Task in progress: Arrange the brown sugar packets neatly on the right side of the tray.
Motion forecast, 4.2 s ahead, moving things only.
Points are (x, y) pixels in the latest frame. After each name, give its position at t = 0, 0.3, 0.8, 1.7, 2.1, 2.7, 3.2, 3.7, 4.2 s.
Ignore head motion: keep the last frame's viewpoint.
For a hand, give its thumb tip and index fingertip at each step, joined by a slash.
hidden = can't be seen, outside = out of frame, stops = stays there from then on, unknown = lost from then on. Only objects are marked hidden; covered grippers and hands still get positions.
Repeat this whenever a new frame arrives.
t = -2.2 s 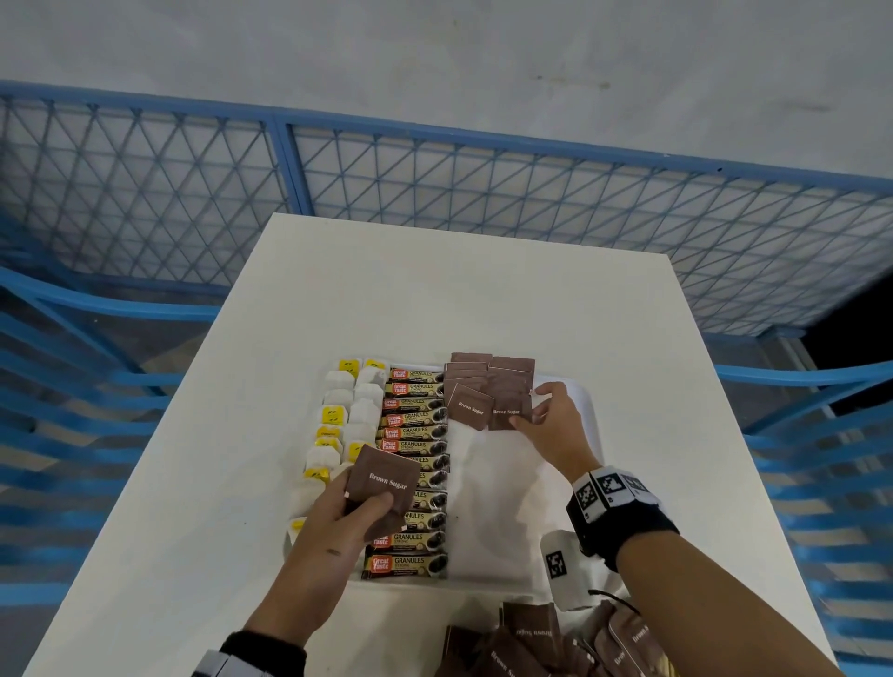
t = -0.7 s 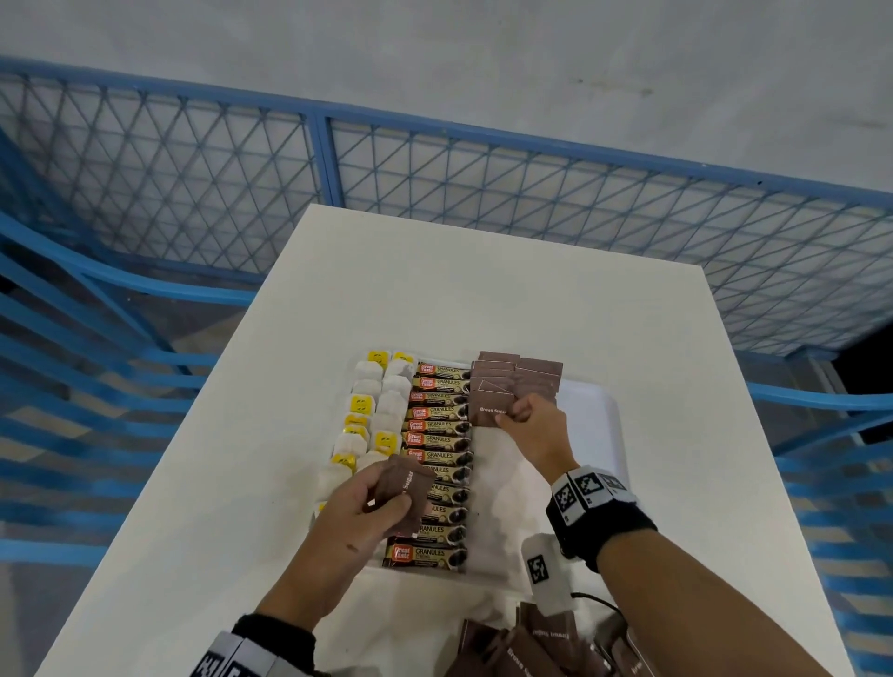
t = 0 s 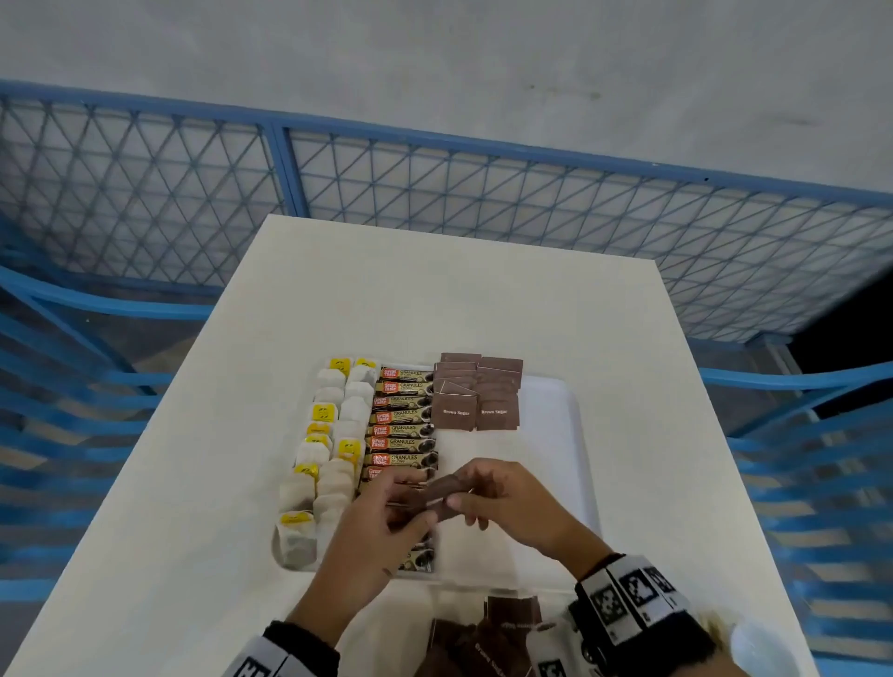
brown sugar packet: (441, 494) (501, 426) (497, 417) stops
bunch of brown sugar packets: hidden hidden hidden (475, 640) (416, 643) outside outside outside (406, 656)
left hand: (433, 515)/(431, 477) (468, 638)/(472, 598) outside/(461, 625) (483, 655)/(480, 622) (419, 640)/(450, 620) outside outside outside/(440, 670) outside/(450, 633)
right hand: (451, 500)/(450, 494) (509, 435)/(517, 433) (506, 418)/(524, 411) (497, 634)/(500, 631) outside/(506, 643) outside outside outside/(487, 663) (426, 670)/(417, 567)

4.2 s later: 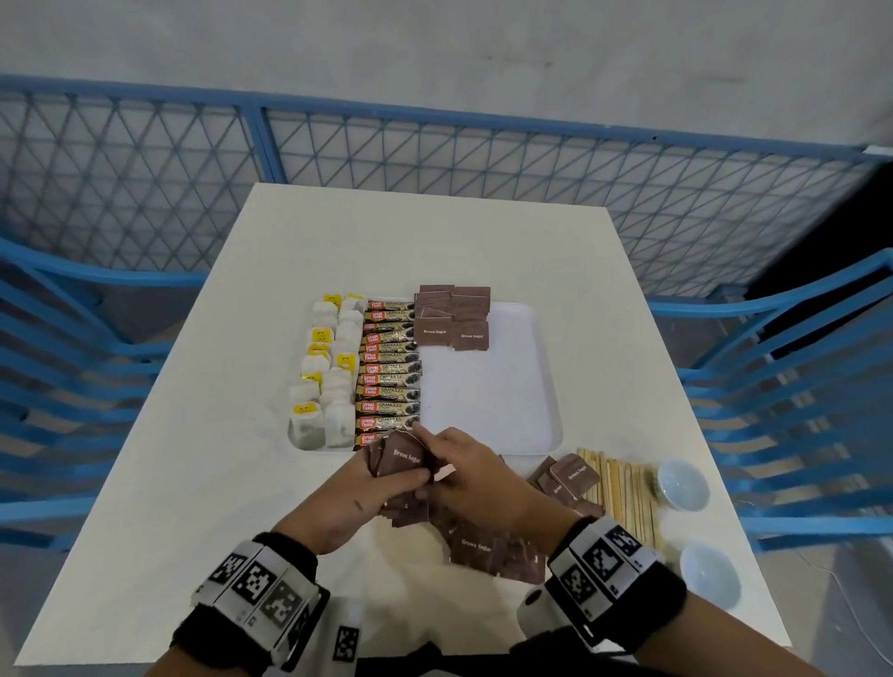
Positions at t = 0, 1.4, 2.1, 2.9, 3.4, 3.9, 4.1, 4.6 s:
bunch of brown sugar packets: (402, 472) (400, 440) (410, 426) (394, 407) (351, 400) (362, 393) stops
brown sugar packet: hidden hidden (481, 417) (449, 343) (436, 333) stops
left hand: (433, 477)/(435, 458) (426, 422)/(433, 400) (428, 427)/(431, 402) (415, 404)/(415, 389) (372, 390)/(369, 366) (375, 388)/(378, 368) (378, 379)/(381, 364) (394, 383)/(391, 360)
right hand: (418, 484)/(407, 418) (410, 448)/(419, 421) (469, 415)/(473, 406) (459, 361)/(459, 359) (446, 342)/(451, 341) (444, 341)/(459, 337) (420, 329)/(431, 346) (405, 369)/(411, 366)

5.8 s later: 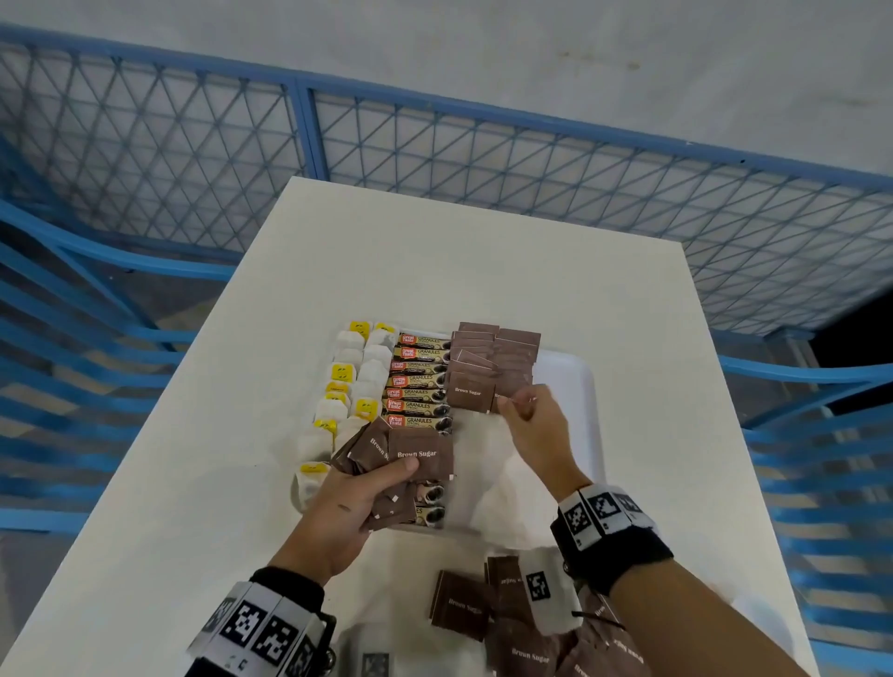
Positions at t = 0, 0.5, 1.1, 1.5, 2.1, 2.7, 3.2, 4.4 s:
bunch of brown sugar packets: (393, 468) (373, 472) (371, 470) (377, 471) (386, 473) stops
brown sugar packet: (421, 455) (419, 449) (471, 400) (471, 403) (471, 404) (471, 404) (471, 404) hidden
brown sugar packet: hidden hidden hidden hidden (430, 435) (517, 401) stops
left hand: (416, 465)/(425, 438) (402, 458)/(408, 432) (398, 461)/(406, 441) (404, 464)/(404, 437) (403, 459)/(416, 438) (410, 467)/(416, 438) (407, 465)/(407, 436) (400, 477)/(412, 445)
right hand: (503, 397)/(515, 399) (429, 457)/(432, 453) (477, 411)/(485, 413) (474, 407)/(496, 407) (430, 456)/(440, 450) (525, 411)/(530, 409) (533, 416)/(535, 415) (450, 441)/(451, 430)

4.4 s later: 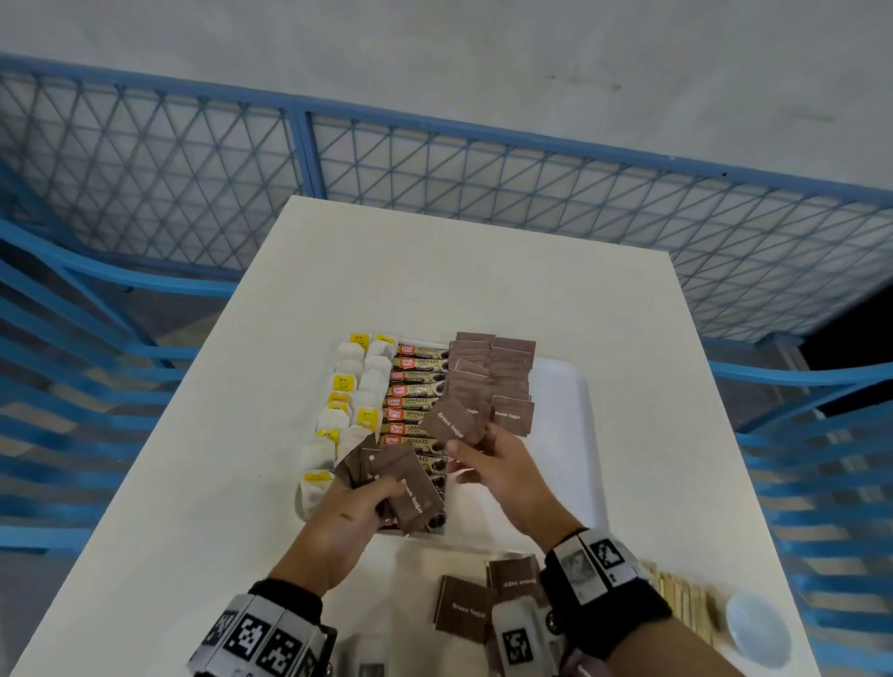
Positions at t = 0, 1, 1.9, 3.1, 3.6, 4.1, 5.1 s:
bunch of brown sugar packets: (392, 482) (396, 473) (388, 474) (386, 472) (373, 473) (379, 473) (393, 482)
brown sugar packet: hidden hidden hidden (424, 467) (474, 437) stops
left hand: (403, 482)/(413, 450) (411, 476)/(405, 439) (400, 476)/(410, 447) (410, 470)/(407, 449) (395, 470)/(398, 441) (398, 484)/(401, 449) (422, 485)/(428, 450)
right hand: (450, 446)/(451, 436) (478, 420)/(497, 419) (506, 440)/(504, 436) (430, 471)/(440, 484) (486, 442)/(485, 443) (480, 437)/(490, 431) (456, 475)/(460, 476)

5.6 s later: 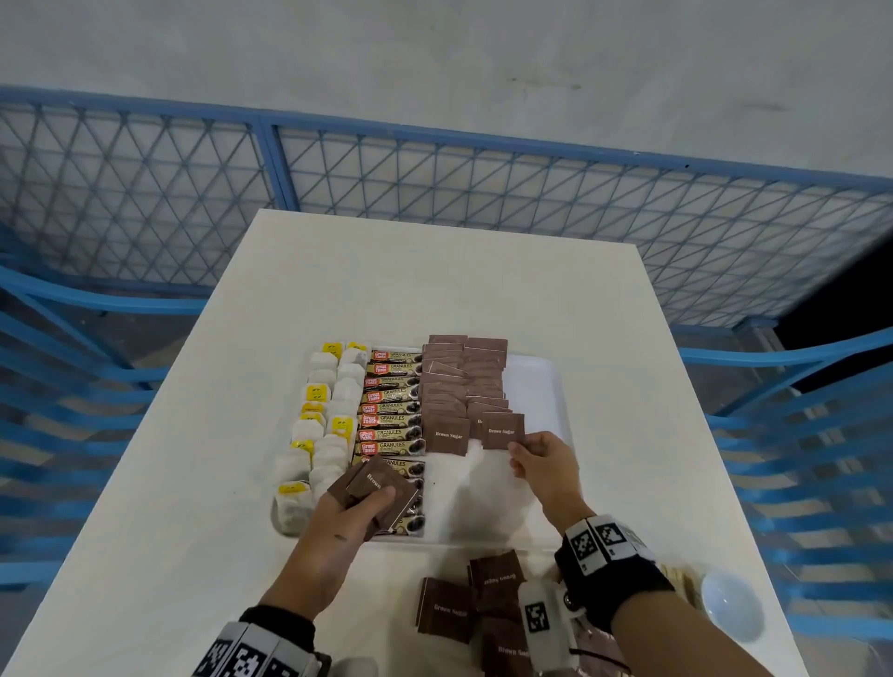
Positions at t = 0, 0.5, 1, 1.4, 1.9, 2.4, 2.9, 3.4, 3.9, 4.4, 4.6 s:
brown sugar packet: hidden hidden (432, 479) (442, 458) (515, 439) (494, 443) (490, 438) (492, 448) stops
brown sugar packet: hidden hidden hidden (396, 502) (420, 481) (450, 444) (451, 440) (446, 446) stops
bunch of brown sugar packets: hidden hidden hidden hidden hidden hidden hidden (448, 603) (455, 607) (467, 586) (468, 578)
left hand: (397, 492)/(394, 459) (405, 488)/(401, 462) (415, 480)/(415, 459) (402, 497)/(411, 478) (428, 484)/(425, 442) (445, 457)/(444, 445) (446, 433)/(444, 416) (455, 477)/(457, 474) (452, 610)/(453, 568) (464, 511)/(473, 554) (496, 565)/(489, 561)
right hand: (514, 445)/(517, 447) (499, 437)/(513, 440) (417, 471)/(424, 490) (445, 466)/(449, 461) (516, 447)/(515, 439) (503, 446)/(504, 438) (496, 442)/(509, 425) (515, 468)/(515, 468) (497, 570)/(503, 538) (484, 570)/(491, 557) (482, 557)/(494, 556)

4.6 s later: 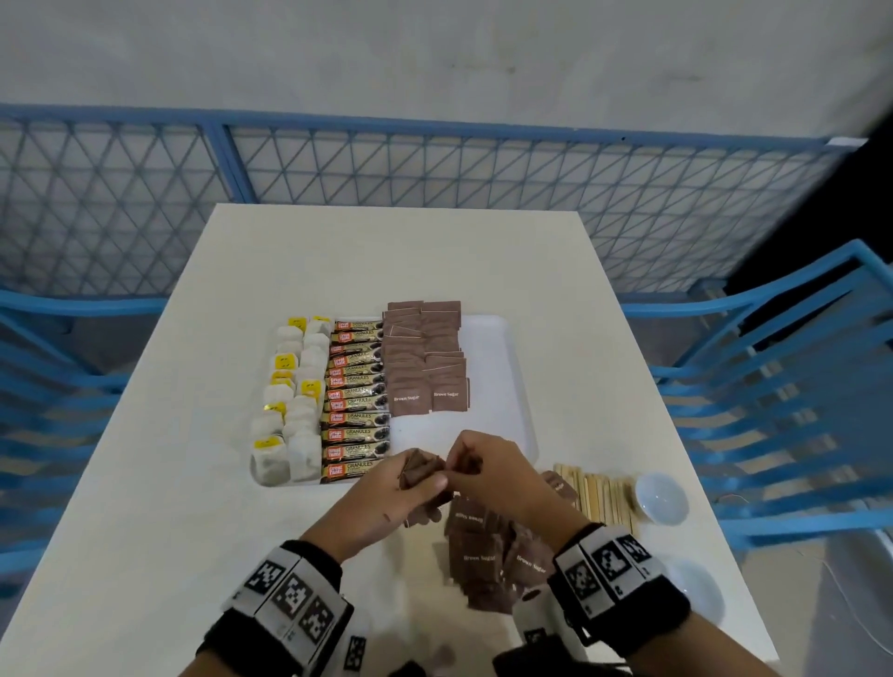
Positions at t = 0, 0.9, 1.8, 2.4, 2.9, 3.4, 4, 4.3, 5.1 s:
bunch of brown sugar packets: (424, 484) (381, 477) (386, 475) (396, 481) (381, 480) (368, 474) (367, 452) (376, 457) (284, 446)
small stack of brown sugar packets: (472, 519) (453, 523) (434, 432) hidden hidden hidden hidden hidden hidden
small stack of brown sugar packets: hidden (550, 491) (550, 491) (550, 491) (527, 487) (493, 468) (436, 437) hidden hidden
left hand: (449, 473)/(445, 475) (408, 491)/(410, 473) (399, 477)/(415, 441) (422, 464)/(433, 457) (407, 490)/(425, 448) (390, 481)/(407, 444) (409, 451)/(406, 412) (408, 469)/(396, 440) (308, 450)/(292, 428)
right hand: (438, 472)/(448, 469) (459, 539)/(436, 506) (440, 404)/(425, 401) (410, 454)/(399, 437) (501, 485)/(533, 456) (530, 471)/(532, 477) (455, 412)/(443, 407) (435, 407)/(421, 404) (424, 408)/(425, 398)

